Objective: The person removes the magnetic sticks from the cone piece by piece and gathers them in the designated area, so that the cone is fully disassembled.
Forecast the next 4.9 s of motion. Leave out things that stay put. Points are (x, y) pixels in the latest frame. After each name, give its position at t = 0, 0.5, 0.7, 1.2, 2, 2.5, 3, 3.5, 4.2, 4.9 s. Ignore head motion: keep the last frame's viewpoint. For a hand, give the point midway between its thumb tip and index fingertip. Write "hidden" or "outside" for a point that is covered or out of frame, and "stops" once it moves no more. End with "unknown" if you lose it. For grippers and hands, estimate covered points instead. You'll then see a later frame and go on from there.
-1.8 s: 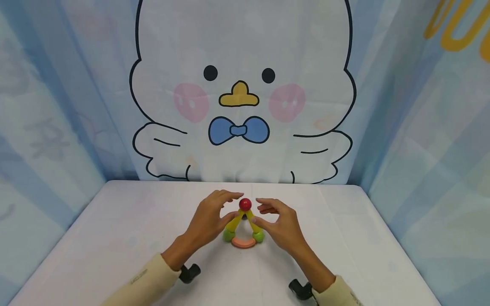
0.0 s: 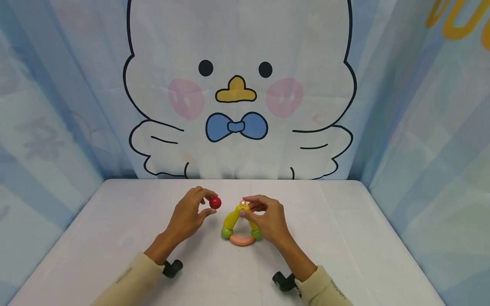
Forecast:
red magnetic ball: (215, 202) (199, 209) stops
straight yellow magnetic stick: (234, 218) (234, 218) (234, 218) (234, 218) (234, 218) (234, 217) (233, 217) (229, 218) (213, 224) (208, 236)
left hand: (218, 203) (202, 209) (200, 211) (196, 209) (229, 212) (241, 209) (240, 210) (233, 210) (212, 219) (201, 236)

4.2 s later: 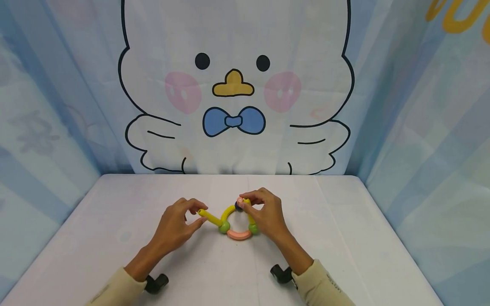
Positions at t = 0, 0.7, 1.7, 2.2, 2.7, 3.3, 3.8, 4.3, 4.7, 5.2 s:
straight yellow magnetic stick: (210, 218) (205, 230) (212, 232) (212, 232) (212, 232) (212, 232) (212, 232) (212, 232) (212, 232) (208, 230)
straight yellow magnetic stick: (250, 216) (251, 216) (251, 216) (252, 215) (253, 214) (254, 215) (260, 214) (274, 221) (276, 228) (274, 228)
straight pink magnetic stick: (240, 202) (240, 202) (240, 201) (240, 202) (239, 213) (241, 220) stops
left hand: (209, 214) (198, 231) (236, 202) (242, 201) (241, 215) (246, 230) (245, 230) (245, 230) (244, 230) (231, 223)
right hand: (241, 199) (242, 199) (242, 200) (243, 200) (245, 200) (246, 201) (260, 204) (280, 218) (283, 228) (273, 225)

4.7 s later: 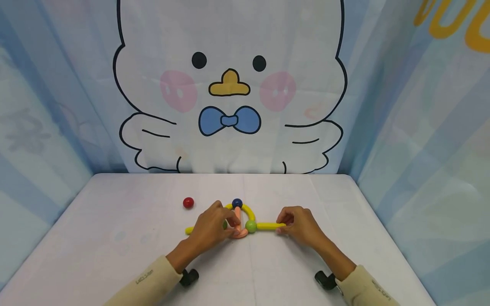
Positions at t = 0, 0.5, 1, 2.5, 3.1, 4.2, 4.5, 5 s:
straight yellow magnetic stick: (189, 230) (196, 229) (204, 227) (181, 226) (172, 226) stops
left hand: (241, 228) (227, 222) (210, 227) (187, 230) (178, 228) (216, 222) (233, 223) (240, 227)
right hand: (278, 226) (269, 223) (237, 219) (221, 226) (221, 226) (238, 200) stops

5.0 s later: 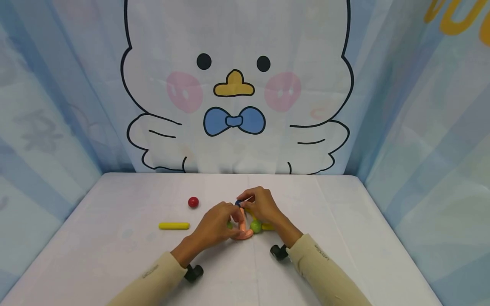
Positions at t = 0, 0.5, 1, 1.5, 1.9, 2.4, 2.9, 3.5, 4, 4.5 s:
straight pink magnetic stick: (243, 220) (233, 217) (228, 212) (225, 210) (221, 213) (197, 224) (176, 238) (167, 244) stops
left hand: (244, 228) (232, 219) (226, 216) (226, 212) (218, 214) (195, 224) (175, 237) (168, 243) (169, 243) (184, 237)

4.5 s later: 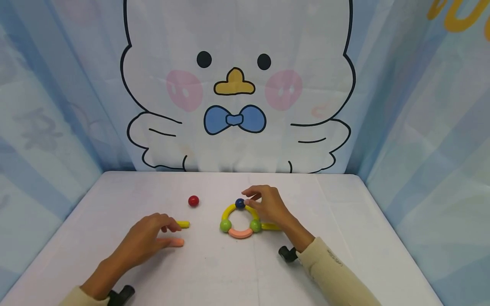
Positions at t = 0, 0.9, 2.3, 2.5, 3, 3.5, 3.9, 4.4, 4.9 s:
straight yellow magnetic stick: (272, 227) (272, 227) (278, 228) (289, 223) (303, 218) stops
left hand: (184, 236) (241, 224) (260, 226) (260, 226) (260, 227) (260, 226) (257, 226) (238, 224) (234, 227)
right hand: (246, 198) (265, 215) (276, 227) (285, 223) (299, 217) (302, 216) (294, 212) (268, 219) (245, 230)

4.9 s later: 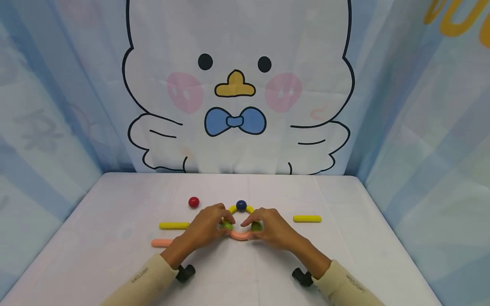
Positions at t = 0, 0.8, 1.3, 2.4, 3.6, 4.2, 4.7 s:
curved pink magnetic stick: (241, 236) (242, 239) (245, 239) (247, 242) (263, 247) (270, 246) (270, 245)
green magnetic ball: (227, 226) (228, 227) (228, 226) (227, 225) (217, 221) (214, 217) (215, 217)
left hand: (234, 228) (235, 229) (234, 228) (232, 228) (223, 223) (220, 218) (228, 218)
right hand: (246, 231) (242, 236) (247, 225) (251, 227) (259, 228) (260, 227) (261, 223)

